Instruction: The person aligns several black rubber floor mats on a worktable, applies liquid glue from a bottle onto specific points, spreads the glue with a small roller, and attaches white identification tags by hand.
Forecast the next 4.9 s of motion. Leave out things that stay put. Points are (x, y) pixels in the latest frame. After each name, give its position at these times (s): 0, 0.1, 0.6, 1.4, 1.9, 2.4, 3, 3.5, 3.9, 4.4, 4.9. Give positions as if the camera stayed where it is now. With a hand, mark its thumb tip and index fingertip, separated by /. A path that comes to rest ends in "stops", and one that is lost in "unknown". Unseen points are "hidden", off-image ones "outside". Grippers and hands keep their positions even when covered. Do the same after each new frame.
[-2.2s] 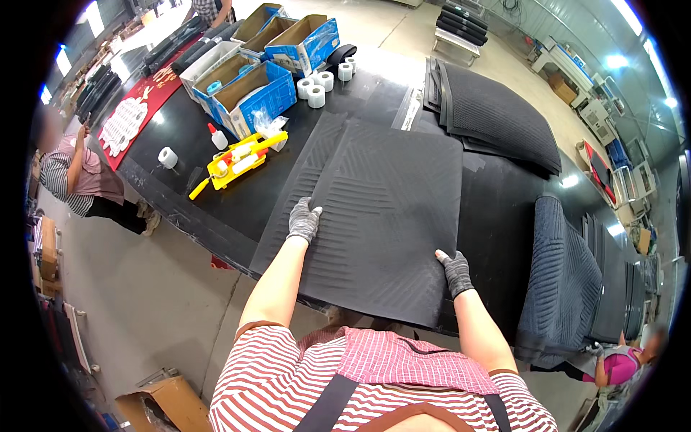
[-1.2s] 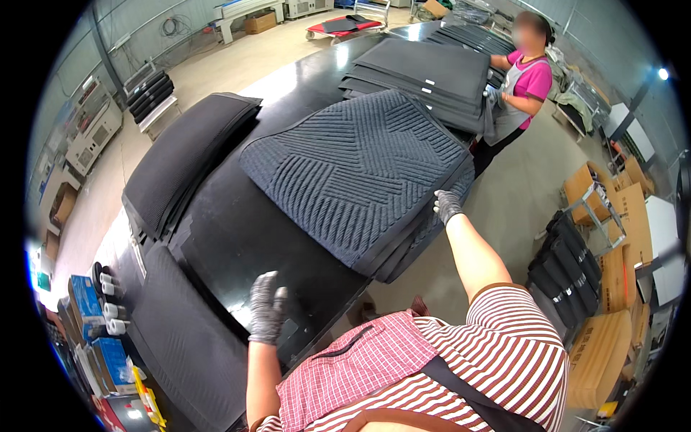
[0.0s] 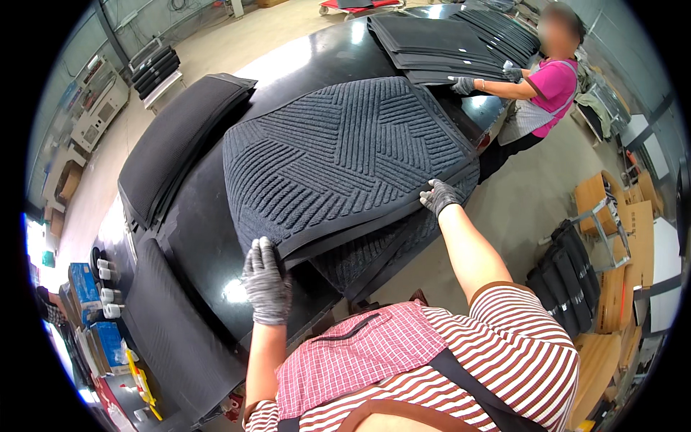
black ribbed floor mat: (340, 162) (339, 164) (324, 184) (265, 218) (275, 216) (269, 213) (164, 321) (190, 322) (179, 318) (187, 325) (193, 318)
left hand: (283, 268)/(263, 239) (272, 275)/(270, 243) (302, 303)/(299, 279) (228, 273)/(239, 272) (234, 258)/(226, 249) (203, 247)/(203, 245) (156, 362)/(155, 358) (179, 355)/(176, 353) (157, 350)/(150, 345) (174, 357)/(170, 354) (189, 352)/(183, 350)
right hand: (431, 179)/(429, 184) (430, 179)/(429, 185) (438, 164)/(438, 171) (320, 296)/(304, 287) (313, 167)/(332, 147) (303, 142)/(307, 135) (195, 263)/(198, 253) (209, 267)/(216, 250) (201, 262)/(202, 245) (215, 269)/(221, 255) (220, 265)/(225, 255)

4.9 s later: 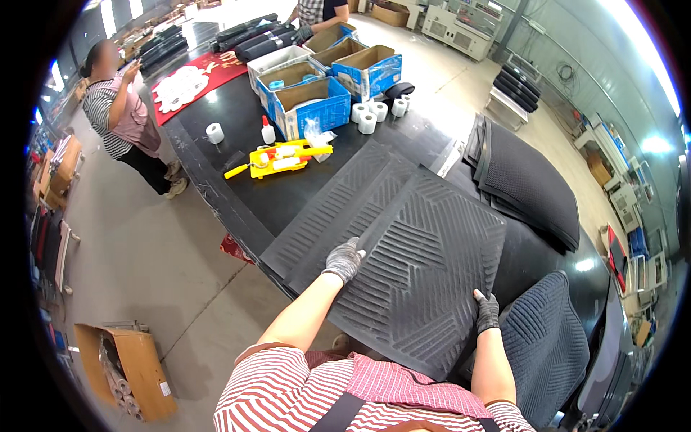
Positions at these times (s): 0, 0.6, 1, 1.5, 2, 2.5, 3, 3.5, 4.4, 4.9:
black ribbed floor mat: (423, 270) (422, 269) (427, 265) (427, 268) (437, 272) stops
black ribbed floor mat: (545, 346) (545, 346) (545, 346) (545, 346) (545, 346) (530, 349) (546, 354) (543, 363) (557, 349) (535, 343)
left hand: (364, 252)/(355, 237) (364, 258)/(351, 254) (360, 258)/(352, 256) (362, 254)/(355, 253) (378, 275)/(378, 250) (477, 325)/(463, 309) (550, 316)/(549, 306) (471, 316)/(463, 305) (498, 316)/(495, 321) (490, 327)/(485, 317)
right hand: (474, 290)/(477, 287) (463, 335)/(461, 321) (480, 310)/(472, 313) (470, 315)/(462, 321) (505, 357)/(505, 356) (527, 420)/(522, 420) (532, 421)/(526, 424) (564, 412)/(565, 412) (500, 391)/(499, 381) (551, 357)/(546, 356)

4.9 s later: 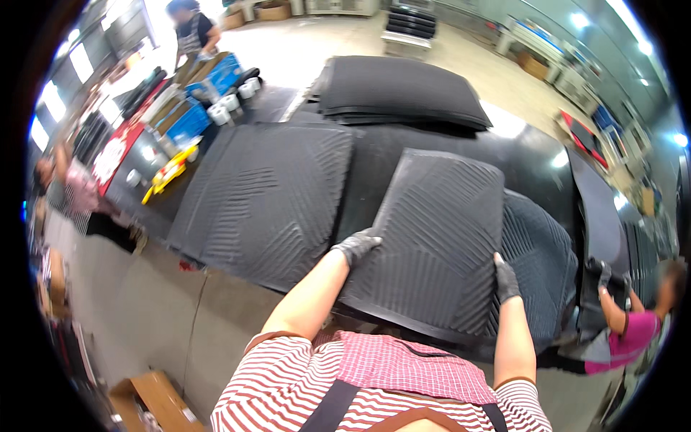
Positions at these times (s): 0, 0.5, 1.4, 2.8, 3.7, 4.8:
black ribbed floor mat: (437, 238) (421, 199) (327, 204) (278, 193) stops
black ribbed floor mat: (537, 270) (537, 270) (537, 270) (547, 294) (587, 272) (511, 277)
left hand: (383, 239)/(382, 232) (345, 188)/(342, 155) (268, 210)/(260, 199) (405, 335)/(396, 313) (486, 238)/(498, 226) (408, 249)/(407, 258)
right hand: (498, 254)/(497, 254) (511, 210)/(507, 196) (386, 237)/(398, 235) (544, 323)/(536, 328) (617, 288)/(612, 283) (441, 330)/(432, 314)

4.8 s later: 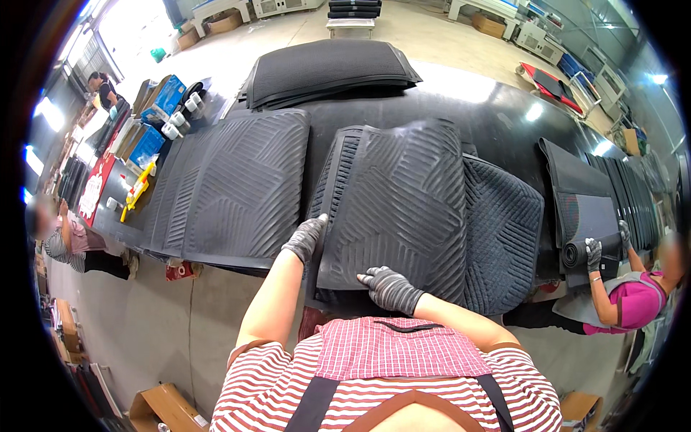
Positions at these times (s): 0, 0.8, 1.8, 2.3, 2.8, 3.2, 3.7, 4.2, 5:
black ribbed floor mat: (399, 211) (389, 214) (294, 149) (287, 188) (289, 187) (282, 189) stops
black ribbed floor mat: (502, 232) (502, 232) (502, 232) (502, 232) (502, 232) (502, 232) (431, 220) (450, 223) (448, 218)
left hand: (325, 211)/(331, 222) (329, 225)/(325, 224) (230, 156)/(229, 146) (245, 195)/(240, 192) (236, 200)/(227, 189) (294, 237)/(289, 217) (289, 227)/(283, 213) (297, 225)/(292, 216) (355, 257)/(350, 248)
right hand: (373, 289)/(361, 273) (363, 307)/(350, 291) (398, 137)/(403, 134) (355, 184)/(376, 180) (351, 192)/(365, 190) (494, 308)/(491, 315) (510, 287)/(501, 287) (551, 269)/(545, 273) (551, 276)/(544, 277)

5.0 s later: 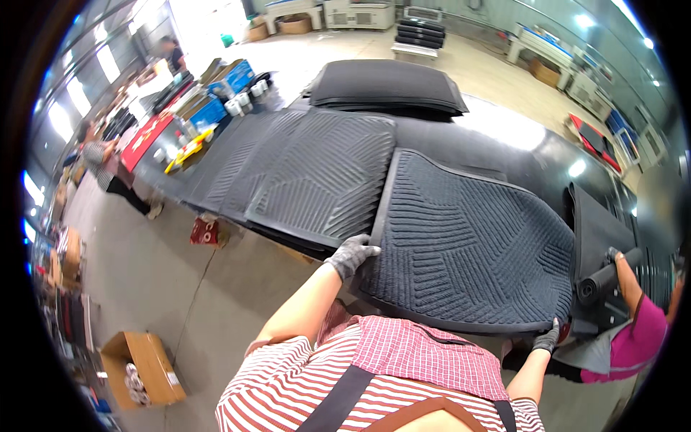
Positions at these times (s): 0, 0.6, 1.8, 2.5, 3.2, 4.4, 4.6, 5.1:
black ribbed floor mat: (470, 243) (445, 222) (447, 234) (366, 188) stops
black ribbed floor mat: hidden (527, 246) (527, 246) (527, 246) (527, 246) (506, 246) (522, 237) (534, 245)
left hand: (377, 250)/(374, 243) (363, 224)/(378, 236) (393, 232)/(392, 207) (310, 206)/(305, 195) (350, 229)/(344, 234) (383, 261)/(396, 234) (374, 253)/(385, 236) (383, 263)/(385, 240)
right hand: (558, 316)/(551, 317) (429, 299)/(412, 279) (496, 246)/(504, 244) (421, 211)/(429, 217) (522, 328)/(522, 337) (592, 270)/(598, 266) (631, 263)/(634, 270) (651, 251)/(656, 260)

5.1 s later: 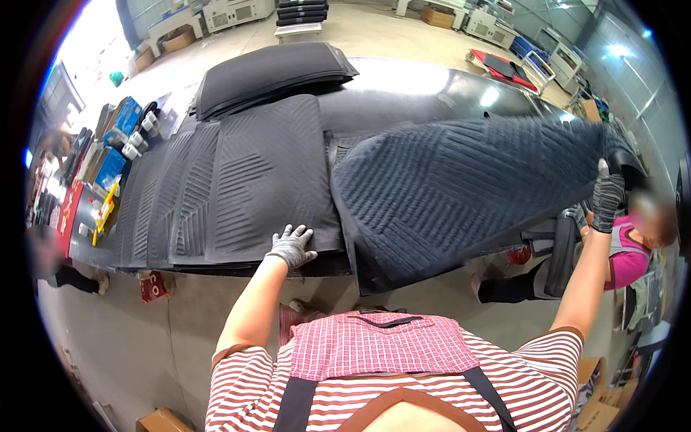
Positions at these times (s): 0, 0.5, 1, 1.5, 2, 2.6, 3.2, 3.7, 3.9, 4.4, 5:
black ribbed floor mat: (459, 194) (460, 209) (491, 132) (384, 199) (368, 209) (336, 198) (339, 209) (309, 166) (292, 170) (310, 176) (305, 183)
left hand: (315, 254)/(309, 230) (357, 209)/(352, 210) (351, 17)/(344, 14) (262, 196)/(262, 183) (277, 227)/(278, 222) (271, 218)/(279, 221) (294, 224)/(280, 212) (250, 174)/(238, 154) (246, 176)/(237, 165) (266, 194)/(254, 185) (274, 216)/(263, 198)
right hand: (600, 162)/(608, 168) (591, 207)/(591, 206) (621, 158)/(623, 135) (489, 253)/(486, 250) (500, 203)/(503, 197) (346, 284)/(331, 273) (409, 218)/(413, 217) (405, 157)/(407, 159) (369, 162)/(375, 170) (381, 172)/(391, 180) (447, 199)/(463, 204)

